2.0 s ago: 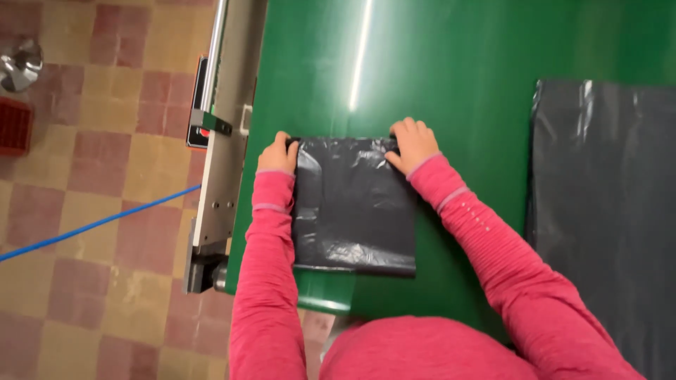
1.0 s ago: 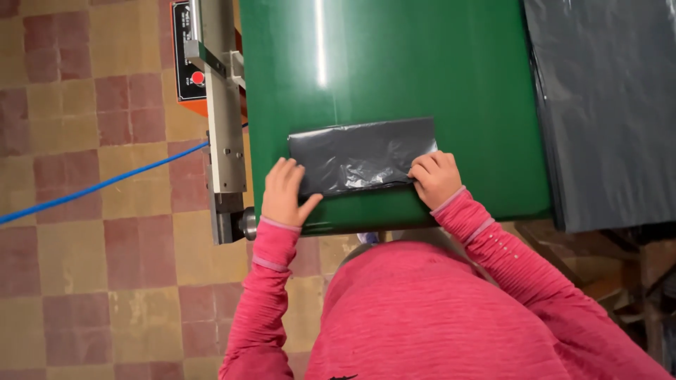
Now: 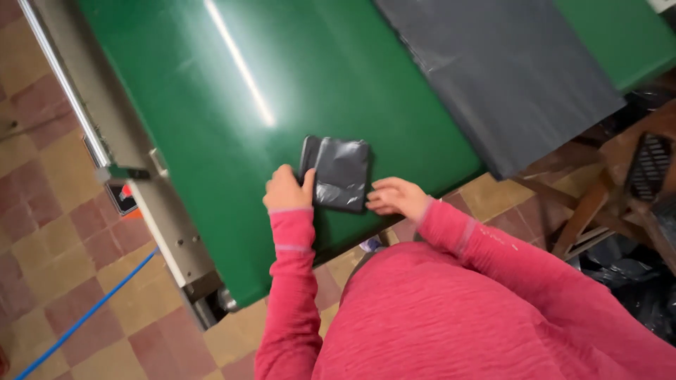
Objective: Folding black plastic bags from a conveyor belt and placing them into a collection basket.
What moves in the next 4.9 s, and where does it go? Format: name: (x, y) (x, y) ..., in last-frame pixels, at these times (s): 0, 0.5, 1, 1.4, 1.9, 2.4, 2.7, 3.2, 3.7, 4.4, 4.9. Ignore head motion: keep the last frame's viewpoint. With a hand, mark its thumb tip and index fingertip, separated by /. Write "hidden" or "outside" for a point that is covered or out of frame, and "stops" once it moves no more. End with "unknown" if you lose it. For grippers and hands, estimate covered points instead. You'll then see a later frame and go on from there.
black plastic bag: (338, 174) (332, 174) (332, 174) (332, 174) (332, 174) (332, 174) (332, 174) (332, 174) (332, 174) (347, 193) (388, 162)
black plastic bag: (496, 69) (490, 39) (480, 28) (458, 46) (473, 47) (487, 48) (500, 57) (514, 61) (531, 61) (341, 167) (377, 163)
left hand: (318, 171)/(299, 179) (496, 159)/(509, 142) (414, 17)/(409, 11) (380, 14)/(367, 18) (371, 62)/(404, 54) (451, 103)/(440, 79) (478, 118)/(473, 114) (494, 43)/(475, 57) (495, 66)/(493, 61) (321, 172)/(298, 164) (392, 173)/(385, 158)
right hand: (387, 194)/(379, 186) (579, 135)/(568, 100) outside outside outside (522, 68)/(514, 51) (485, 121)/(475, 95) (532, 79)/(513, 71) (530, 78)/(526, 60) (359, 172)/(366, 147) (395, 175)/(404, 125)

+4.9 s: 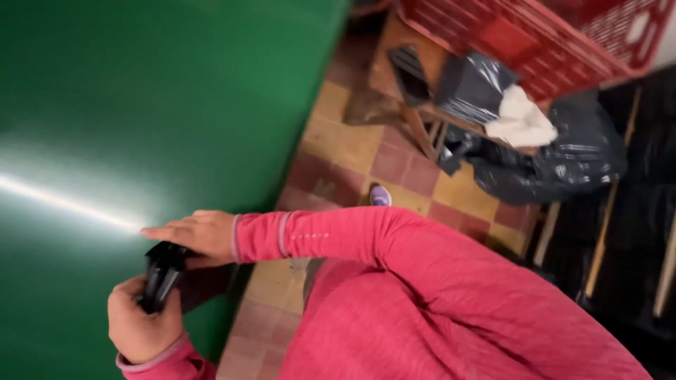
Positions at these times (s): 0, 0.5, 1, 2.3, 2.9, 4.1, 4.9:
black plastic bag: (162, 277) (476, 100) (465, 100) outside outside hidden hidden
black plastic bag: (164, 274) (477, 98) (464, 100) outside outside hidden hidden
stack of folded black bags: (475, 88) (479, 92) (481, 94) outside outside hidden hidden
black plastic bag: hidden hidden hidden (246, 24) (246, 24) (192, 114) (170, 104)
left hand: (175, 283)/(150, 280) (456, 122)/(453, 103) (464, 81)/(435, 80) outside (449, 3)/outside (208, 185)/(202, 188) (165, 181)/(147, 190)
right hand: (194, 267)/(154, 228) (493, 106)/(500, 94) (476, 102)/(487, 101) outside outside (263, 58)/(255, 51) (124, 48)/(113, 33)

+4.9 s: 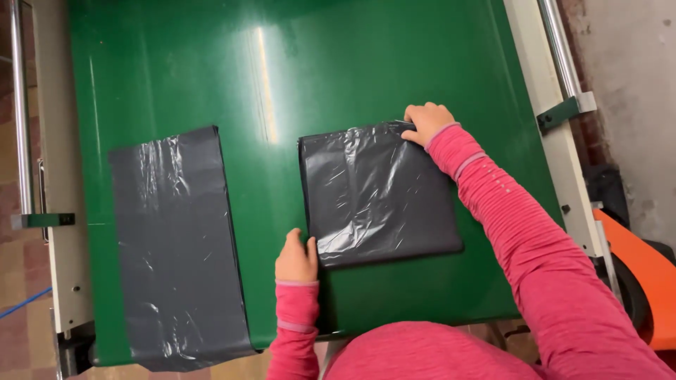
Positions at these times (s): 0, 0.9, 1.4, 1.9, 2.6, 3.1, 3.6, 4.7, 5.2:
black plastic bag: (380, 195) (371, 240) (383, 243) (419, 245) stops
black plastic bag: (180, 251) (180, 251) (180, 251) (180, 251) (201, 241) (179, 258) (217, 216) (203, 250) (216, 257)
left hand: (316, 235)/(302, 228) (320, 250)/(301, 223) (328, 280)/(327, 276) (390, 224)/(386, 230) (183, 353)/(184, 359) (132, 379)/(134, 378) (114, 221)/(107, 208) (107, 274)/(121, 250) (166, 318)/(170, 312)
right hand: (404, 134)/(409, 120) (422, 274)/(417, 268) (368, 301)/(362, 273) (435, 269)/(432, 253) (288, 364)/(264, 357) (240, 358)/(219, 352) (214, 186)/(217, 178) (206, 282)/(194, 283) (182, 318)/(162, 307)

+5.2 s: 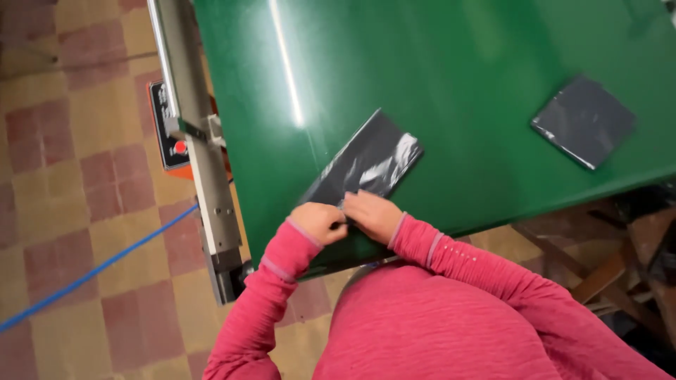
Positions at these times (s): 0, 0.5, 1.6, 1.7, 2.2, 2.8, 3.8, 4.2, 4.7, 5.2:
black plastic bag: (583, 121) (583, 121) (596, 126) (606, 134) outside hidden hidden hidden hidden hidden
black plastic bag: (364, 169) (372, 163) (585, 120) (591, 130) outside hidden hidden hidden hidden hidden
black plastic bag: hidden hidden hidden hidden hidden (601, 14) (571, 91) (576, 86) (575, 107) (593, 117)
left hand: (341, 221)/(339, 218) (351, 150)/(336, 156) (586, 106)/(562, 97) (593, 117)/(576, 108) outside (567, 212)/(573, 175) (491, 58)/(480, 58) (502, 51)/(491, 41) (457, 118)/(475, 111) (544, 169)/(545, 147)
right hand: (362, 218)/(345, 203) (392, 169)/(388, 168) (608, 138)/(648, 116) (629, 139)/outside outside outside (593, 32)/(595, 23) (561, 41)/(562, 22) (637, 92)/(639, 86) (627, 146)/(624, 130)

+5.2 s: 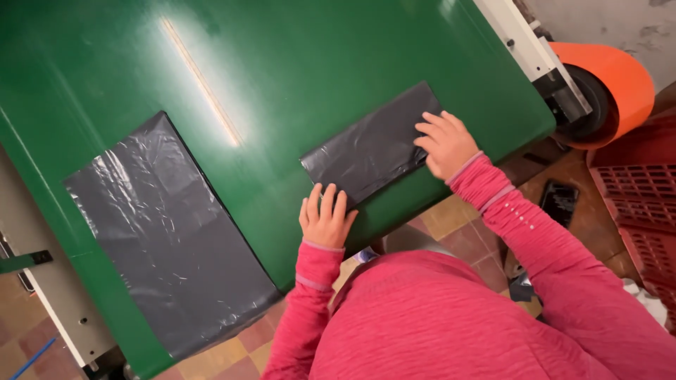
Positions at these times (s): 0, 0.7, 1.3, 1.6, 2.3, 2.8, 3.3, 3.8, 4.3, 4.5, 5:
black plastic bag: (372, 146) (410, 137) (415, 129) stops
black plastic bag: (171, 234) (171, 234) (241, 187) (255, 192) (188, 211) (187, 193) (184, 227) (171, 240) (225, 221) (228, 215) (238, 219)
left hand: (350, 205)/(335, 189) (373, 122)/(372, 129) (281, 264)/(278, 274) (235, 288)/(241, 286) (85, 260)/(89, 248) (119, 205)/(98, 197) (96, 247)/(138, 220) (162, 290)/(147, 283) (184, 214)/(207, 229) (191, 220)/(189, 223) (205, 230)/(192, 235)
right hand: (429, 156)/(418, 143) (430, 163)/(423, 156) (356, 271)/(336, 260) (334, 275)/(304, 273) (220, 161)/(218, 152) (175, 131)/(169, 115) (206, 227)/(193, 228) (217, 249)/(197, 244) (244, 241)/(236, 231) (253, 219)/(251, 216) (258, 222)/(269, 206)

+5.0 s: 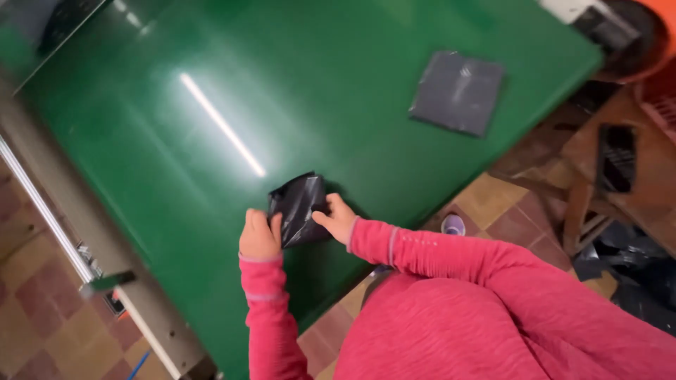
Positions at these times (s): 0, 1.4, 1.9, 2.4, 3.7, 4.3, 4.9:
black plastic bag: (457, 93) (562, 67) outside hidden hidden hidden hidden
black plastic bag: (299, 209) (583, 57) outside hidden hidden hidden hidden
black plastic bag: hidden hidden hidden outside (436, 85) (406, 106) (407, 106)
left hand: (281, 208)/(269, 214) (597, 50)/(602, 26) (556, 118)/(553, 104) (483, 196)/(476, 185) (471, 197)/(472, 185) (332, 86)/(321, 91) (339, 114)/(364, 99)
right hand: (317, 212)/(325, 197) (584, 66)/(589, 40) outside (580, 125)/(587, 109) (555, 142)/(541, 126) (401, 26)/(399, 16) (413, 41)/(410, 32)

